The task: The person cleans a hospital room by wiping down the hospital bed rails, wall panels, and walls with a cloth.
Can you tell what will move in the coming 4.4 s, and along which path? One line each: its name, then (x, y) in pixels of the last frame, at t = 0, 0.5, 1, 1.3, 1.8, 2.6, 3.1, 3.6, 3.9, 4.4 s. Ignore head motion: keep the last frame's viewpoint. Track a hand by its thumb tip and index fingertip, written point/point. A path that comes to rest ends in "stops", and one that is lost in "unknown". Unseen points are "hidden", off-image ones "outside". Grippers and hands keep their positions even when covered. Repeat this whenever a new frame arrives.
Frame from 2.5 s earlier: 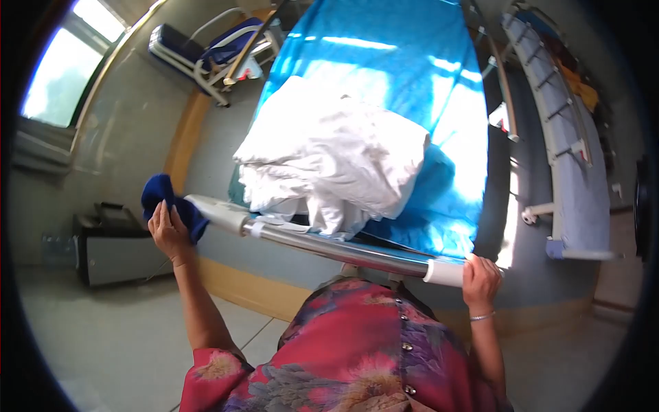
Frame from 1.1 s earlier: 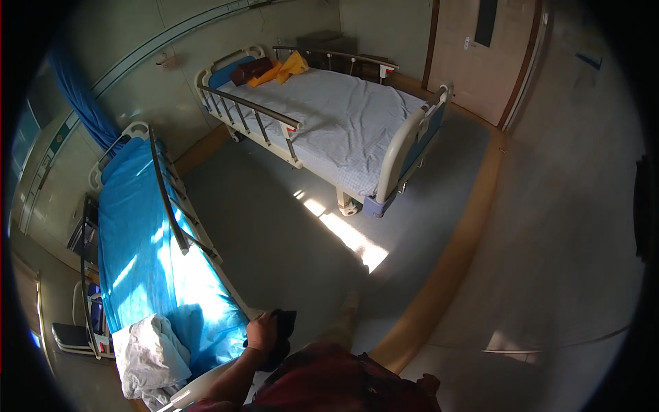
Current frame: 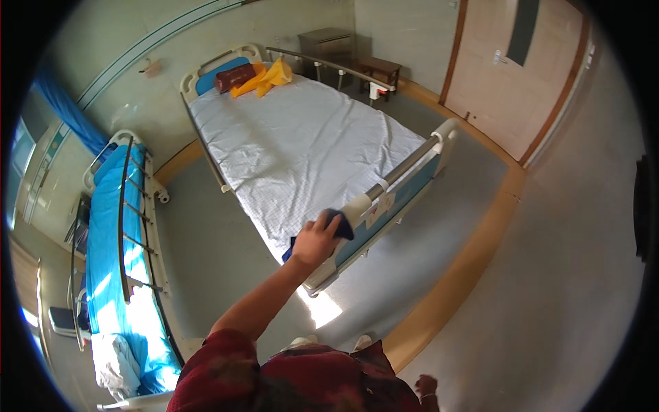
dark blue cleaning cloth: (329, 227) (359, 216) (351, 239) (323, 273) (235, 165) (221, 164) (215, 144) (205, 123) (201, 114) (197, 105)
left hand: (347, 240)/(349, 217) (375, 228)/(376, 214) (316, 263)/(321, 252) (230, 321)/(233, 319) (221, 317)/(224, 314) (175, 255)/(177, 256) (130, 209)/(127, 210) (133, 178)/(131, 184) (133, 179)/(131, 185) (133, 186)/(130, 190)
right hand: (417, 383)/(418, 384) (380, 268)/(386, 250) (367, 231)/(373, 227) (327, 260)/(330, 257) (235, 183)/(233, 176) (220, 152)/(217, 141) (216, 135)/(217, 124) (203, 116)/(206, 107) (199, 108)/(202, 101) (195, 99)/(197, 93)

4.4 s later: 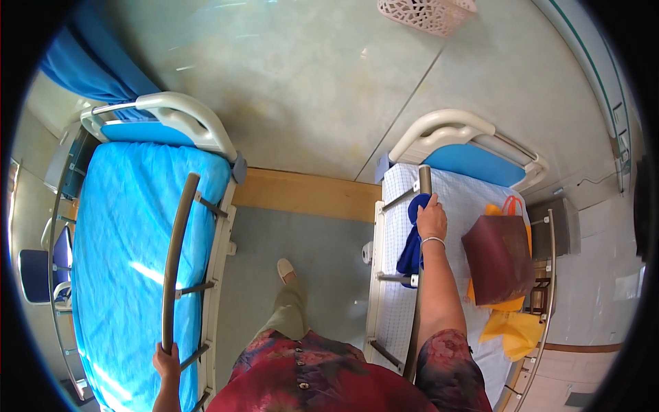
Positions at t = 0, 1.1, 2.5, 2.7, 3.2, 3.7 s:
dark blue cleaning cloth: (413, 237) (457, 162) (428, 136) (422, 146) (429, 140) (429, 142)
left hand: (172, 345)/(165, 347) (174, 264)/(172, 268) (167, 284)/(159, 281) (165, 283)/(158, 279) stops
right hand: (421, 207)/(436, 196) (474, 138)/(483, 137) (428, 140)/(421, 137) (420, 151)/(420, 149) (429, 137)/(426, 135) (436, 139)/(434, 138)

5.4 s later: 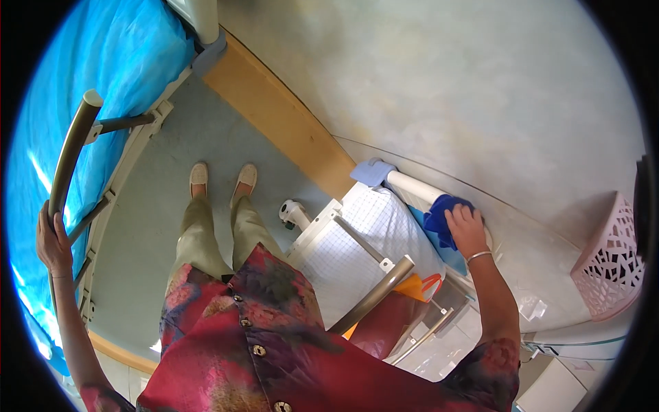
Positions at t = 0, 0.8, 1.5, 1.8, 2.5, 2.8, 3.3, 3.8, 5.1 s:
dark blue cleaning cloth: (444, 218) (429, 207) (332, 180) (75, 151) (68, 305) (51, 247) hidden hidden outside
left hand: (53, 213)/(47, 200) (54, 212)/(47, 199) (75, 200)/(62, 193) (84, 217)/(65, 202) (81, 316)/(67, 315) (69, 296)/(60, 293) (60, 254)/(61, 254) (59, 260)/(63, 261) (59, 259)/(61, 258)
right hand: (452, 222)/(450, 209) (434, 203)/(435, 197) (350, 182)/(341, 164) (87, 131)/(69, 117) (74, 308)/(68, 307) (24, 199)/(22, 201) unknown

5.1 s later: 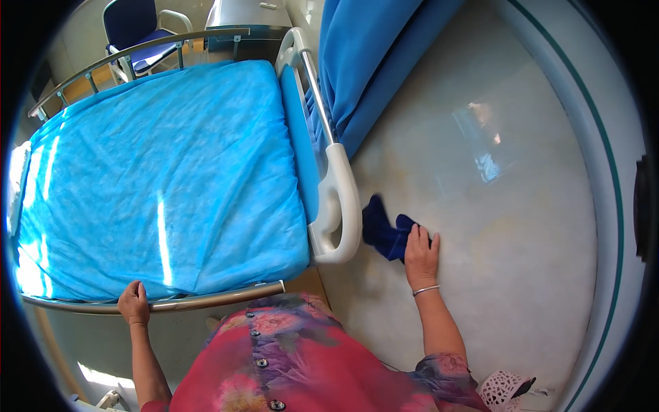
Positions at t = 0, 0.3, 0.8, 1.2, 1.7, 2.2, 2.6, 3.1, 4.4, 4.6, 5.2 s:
dark blue cleaning cloth: (389, 231) (425, 231) (409, 225) (405, 224) (408, 235) (416, 221) (377, 277) (496, 234) (413, 189) (388, 281) (338, 283)
left hand: (139, 284)/(138, 283) (141, 283)/(139, 281) (143, 281)/(140, 280) (143, 281)/(141, 279) (145, 281)/(142, 278) (145, 281)/(142, 279) (143, 280)/(141, 278) (138, 281)/(137, 280) (144, 286)/(144, 283) (196, 279)/(197, 273) (346, 310)/(353, 302)
right hand: (416, 240)/(418, 227) (446, 218)/(451, 204) (436, 221)/(439, 212) (436, 221)/(439, 208) (438, 228)/(440, 216) (441, 224)/(444, 216) (416, 274)/(412, 252) (533, 230)/(535, 208) (422, 230)/(423, 221) (406, 277)/(404, 273) (363, 298)/(361, 282)

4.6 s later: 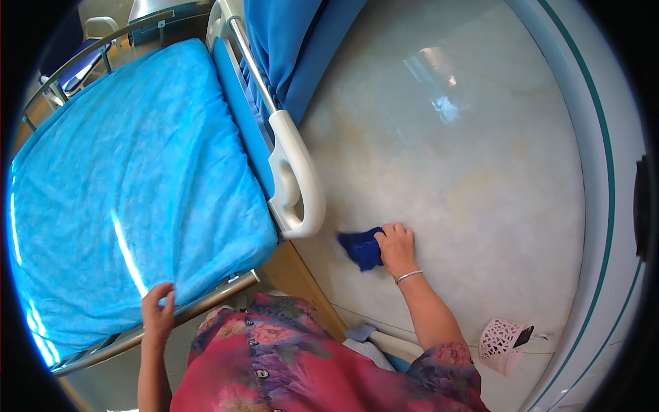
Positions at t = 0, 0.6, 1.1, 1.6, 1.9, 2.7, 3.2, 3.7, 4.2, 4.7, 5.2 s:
dark blue cleaning cloth: (364, 247) (312, 264) (350, 226) (380, 185) (382, 201) (376, 184) (377, 179) (386, 202) (380, 180) (383, 135) (449, 35)
left hand: (171, 293)/(170, 287) (328, 289)/(332, 279) (367, 230)/(370, 220) (400, 202)/(407, 188) (404, 201)/(412, 190) (397, 192)/(405, 182) (397, 194)/(401, 186) (396, 206)/(402, 199) (397, 195)/(401, 186) (409, 169)/(415, 155) (483, 91)/(487, 71)
right hand: (382, 241)/(379, 236) (342, 274)/(336, 259) (398, 272)/(401, 258) (499, 268)/(512, 261) (500, 269)/(515, 262) unknown

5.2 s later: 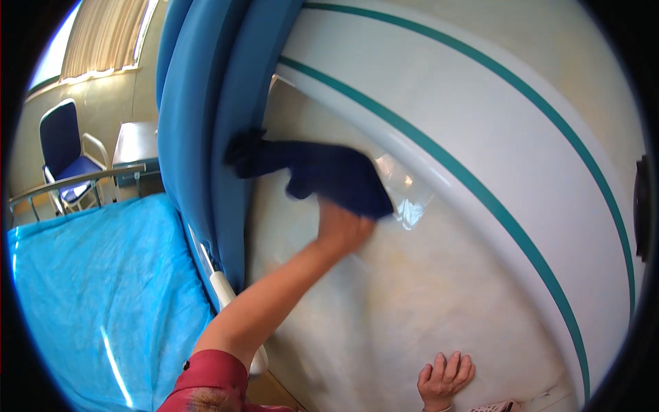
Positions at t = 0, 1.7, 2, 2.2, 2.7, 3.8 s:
dark blue cleaning cloth: (321, 173) (597, 197) (566, 103) (576, 84) (506, 29) (577, 71)
left hand: (369, 210)/(368, 188) (603, 234)/(616, 213) (575, 159)/(568, 149) (600, 120)/(598, 105) (555, 58)/(535, 39) (597, 95)/(596, 78)
right hand: (435, 365)/(444, 355) outside outside unknown

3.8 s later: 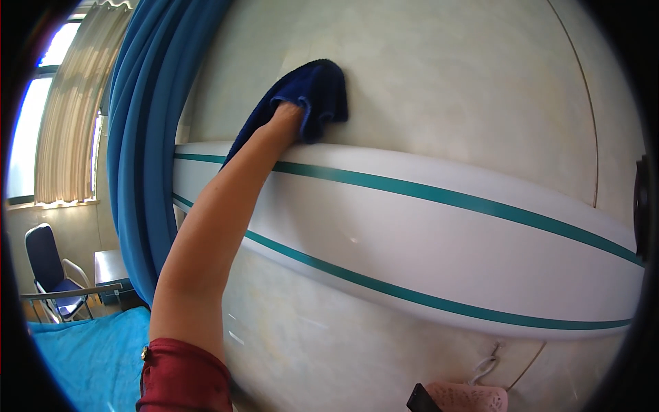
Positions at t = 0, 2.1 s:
dark blue cleaning cloth: (299, 98) (384, 120)
left hand: (326, 94)/(329, 79) (391, 141)/(405, 127)

